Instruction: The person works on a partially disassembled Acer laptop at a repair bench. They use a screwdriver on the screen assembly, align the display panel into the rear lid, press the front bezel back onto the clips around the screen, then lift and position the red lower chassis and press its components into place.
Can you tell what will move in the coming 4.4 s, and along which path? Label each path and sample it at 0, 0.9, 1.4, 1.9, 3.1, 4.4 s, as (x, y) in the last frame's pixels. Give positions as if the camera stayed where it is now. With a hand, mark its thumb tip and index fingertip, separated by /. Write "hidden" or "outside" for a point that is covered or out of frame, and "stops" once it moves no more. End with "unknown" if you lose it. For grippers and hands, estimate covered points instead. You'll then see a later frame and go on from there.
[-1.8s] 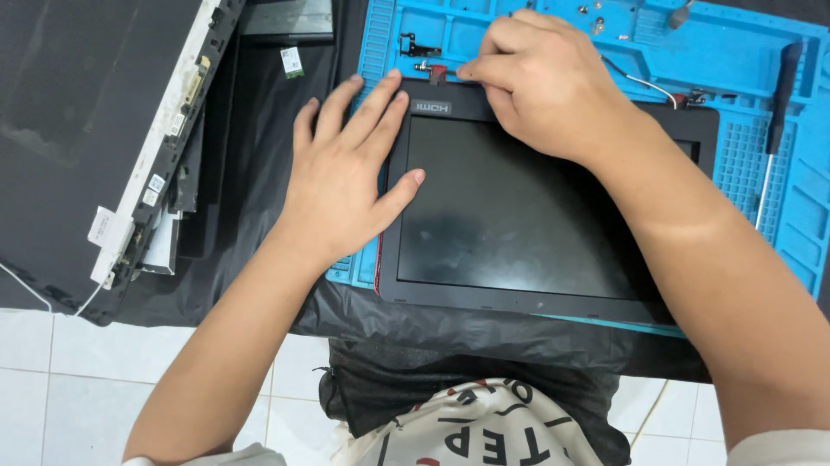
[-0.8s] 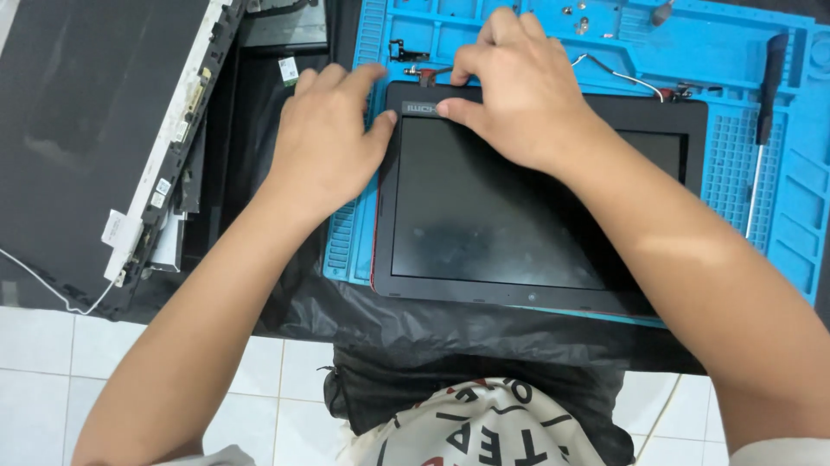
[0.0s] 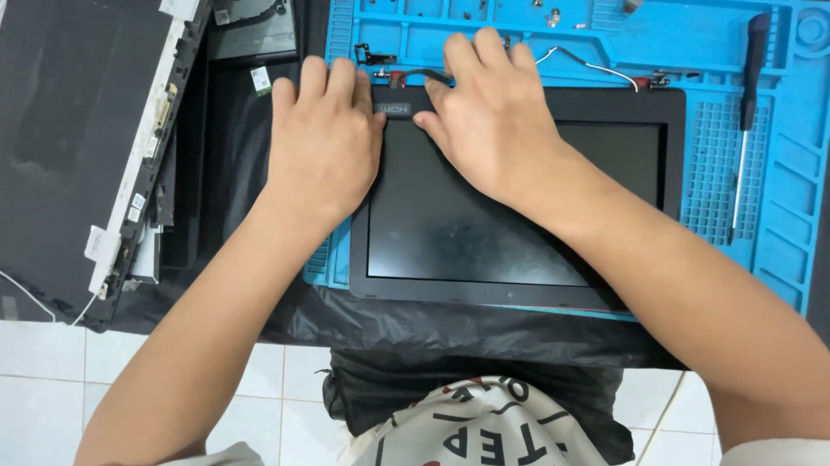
left hand: (379, 117)/(358, 73) (406, 155)/(412, 106) (421, 162)/(419, 111) (429, 159)/(441, 102) (381, 127)/(347, 114) (382, 125)/(374, 97)
right hand: (424, 124)/(436, 86) (454, 134)/(445, 94) (477, 133)/(466, 105) (567, 60)/(549, 30) (539, 133)/(556, 81) (655, 103)/(734, 64)

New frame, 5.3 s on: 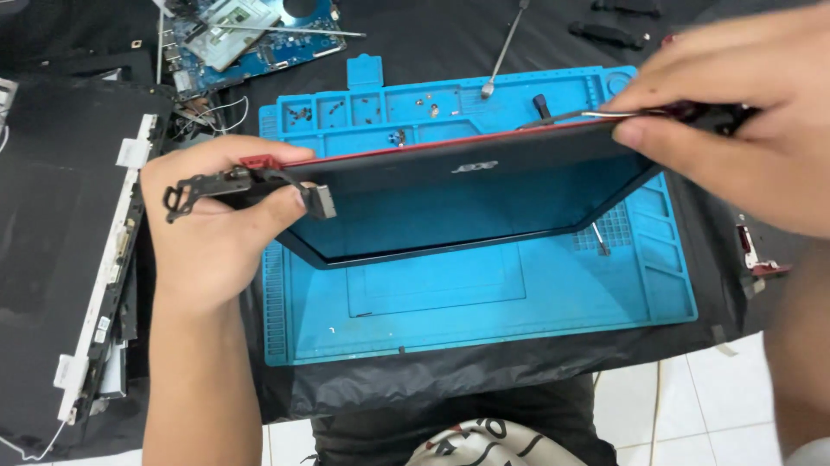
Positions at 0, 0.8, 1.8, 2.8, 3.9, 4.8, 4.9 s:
right hand: (632, 137)/(623, 92) (725, 101)/(727, 99) (660, 90)/(654, 72) (633, 93)/(635, 79) (664, 62)/(665, 67) (666, 90)/(662, 86) (665, 88)/(656, 87)

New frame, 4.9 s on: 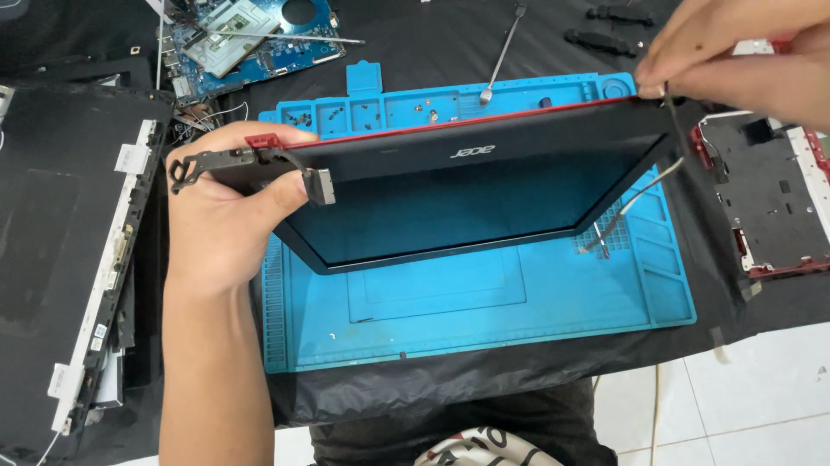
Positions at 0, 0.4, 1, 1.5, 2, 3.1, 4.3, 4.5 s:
Acer laptop screen assembly with black bezel and red lid: (460, 186) (462, 189) (464, 188) (465, 195) (466, 198) (484, 196) (459, 180) (449, 184)
left hand: (309, 181)/(305, 142) (313, 184)/(303, 146) (316, 183)/(307, 147) (308, 173)/(191, 61) (429, 173)/(401, 177) (496, 141)/(468, 127) (494, 107)/(477, 97) (491, 105)/(477, 92)
right hand: (662, 84)/(653, 82) (667, 90)/(659, 90) (621, 74)/(604, 73) (595, 133)/(599, 104) (580, 144)/(593, 123) (581, 102)/(573, 89) (637, 97)/(626, 106) (601, 165)/(587, 167)

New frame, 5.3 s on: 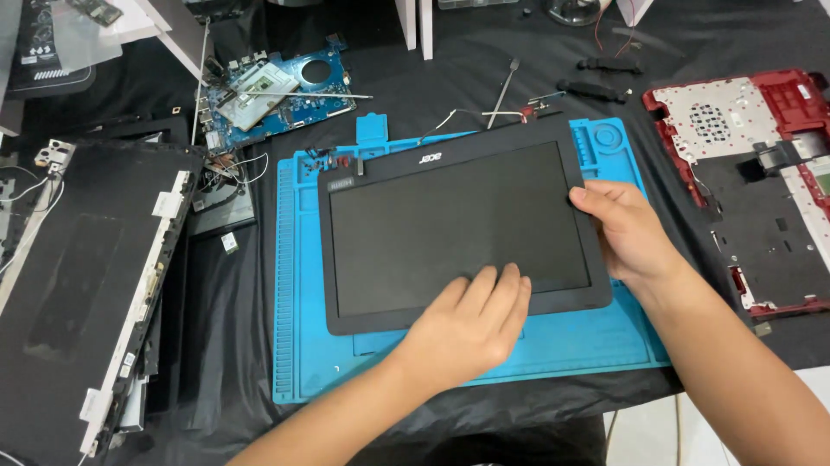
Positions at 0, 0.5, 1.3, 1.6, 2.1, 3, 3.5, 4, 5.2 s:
Acer laptop screen assembly with black bezel and red lid: (456, 225) (444, 243) (434, 249) (440, 253) (472, 269) (503, 278) (494, 289) (473, 297) (466, 307)
left hand: (501, 313)/(514, 278) (512, 325)/(528, 300) (463, 324)/(478, 293) (408, 320)/(416, 309) (385, 342)/(395, 339) (419, 380)/(426, 368) (403, 339)/(407, 331) (359, 282)/(387, 276) (352, 285)/(382, 280)
right hand: (575, 191)/(552, 195) (567, 214)/(566, 233) (570, 297)/(573, 299) (565, 316)/(579, 313) (594, 294)/(600, 293) (530, 381)/(515, 370) (501, 411)/(500, 415) (432, 418)/(426, 410) (392, 263)/(402, 258)

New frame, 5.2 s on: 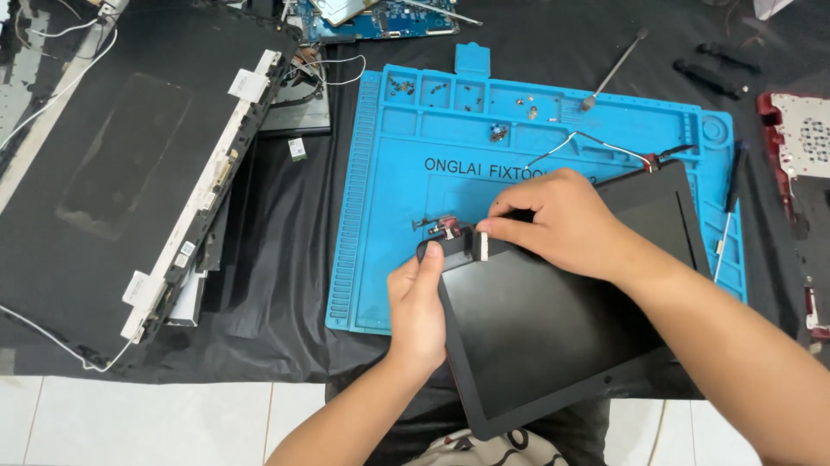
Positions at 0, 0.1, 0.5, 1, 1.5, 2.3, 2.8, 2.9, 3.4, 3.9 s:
Acer laptop screen assembly with black bezel and red lid: (560, 300) (561, 303) (583, 293) (601, 306) (605, 293) (551, 280) (587, 280) (586, 281) (593, 274) (571, 276)
left hand: (430, 247)/(461, 248) (428, 248)/(455, 247) (422, 232)/(438, 217) (415, 248)/(441, 229) (525, 394)/(527, 381) (559, 363)/(575, 355) (582, 356)/(605, 337) (583, 347)/(605, 336) (531, 320)/(536, 330) (560, 351)/(587, 335)
right hand: (486, 234)/(494, 230) (500, 235)/(505, 218) (605, 410)/(624, 362) (658, 366)/(653, 360) (615, 369)/(611, 349) (669, 357)/(694, 362) (659, 344)/(675, 352) (657, 346)/(678, 349) (656, 332)/(675, 349) (699, 341)/(731, 340)

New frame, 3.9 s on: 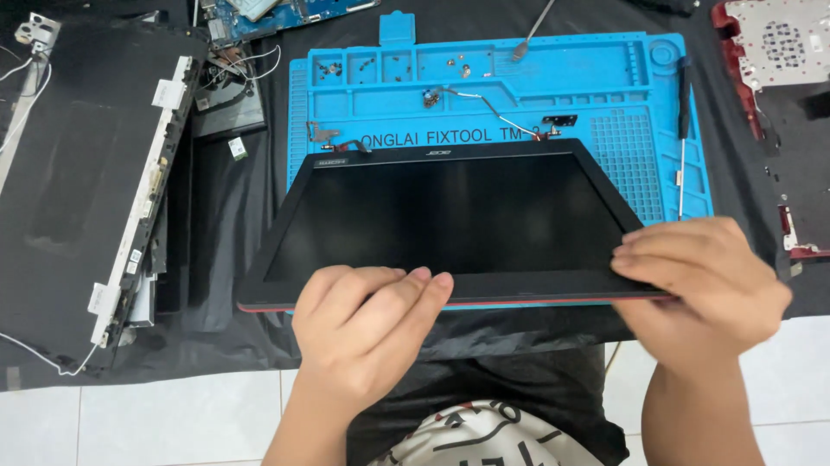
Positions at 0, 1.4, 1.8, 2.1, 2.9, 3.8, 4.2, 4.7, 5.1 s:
Acer laptop screen assembly with black bezel and red lid: (451, 220) (407, 297) (396, 294) (398, 286) (414, 308) (505, 149) (516, 209) (492, 219) (472, 231)
left hand: (440, 295)/(448, 274) (413, 413)/(432, 421) (451, 441)/(441, 437) (454, 444)/(444, 444) (359, 410)/(386, 361) (404, 369)/(336, 336) (340, 243)/(321, 223) (338, 257)/(326, 230) (351, 282)/(335, 249)
right hand: (605, 266)/(629, 260) (512, 321)/(516, 317) (478, 382)/(483, 372) (489, 372)/(484, 368) (553, 279)/(556, 290) (825, 145)/(808, 105) (706, 197)/(688, 162) unknown

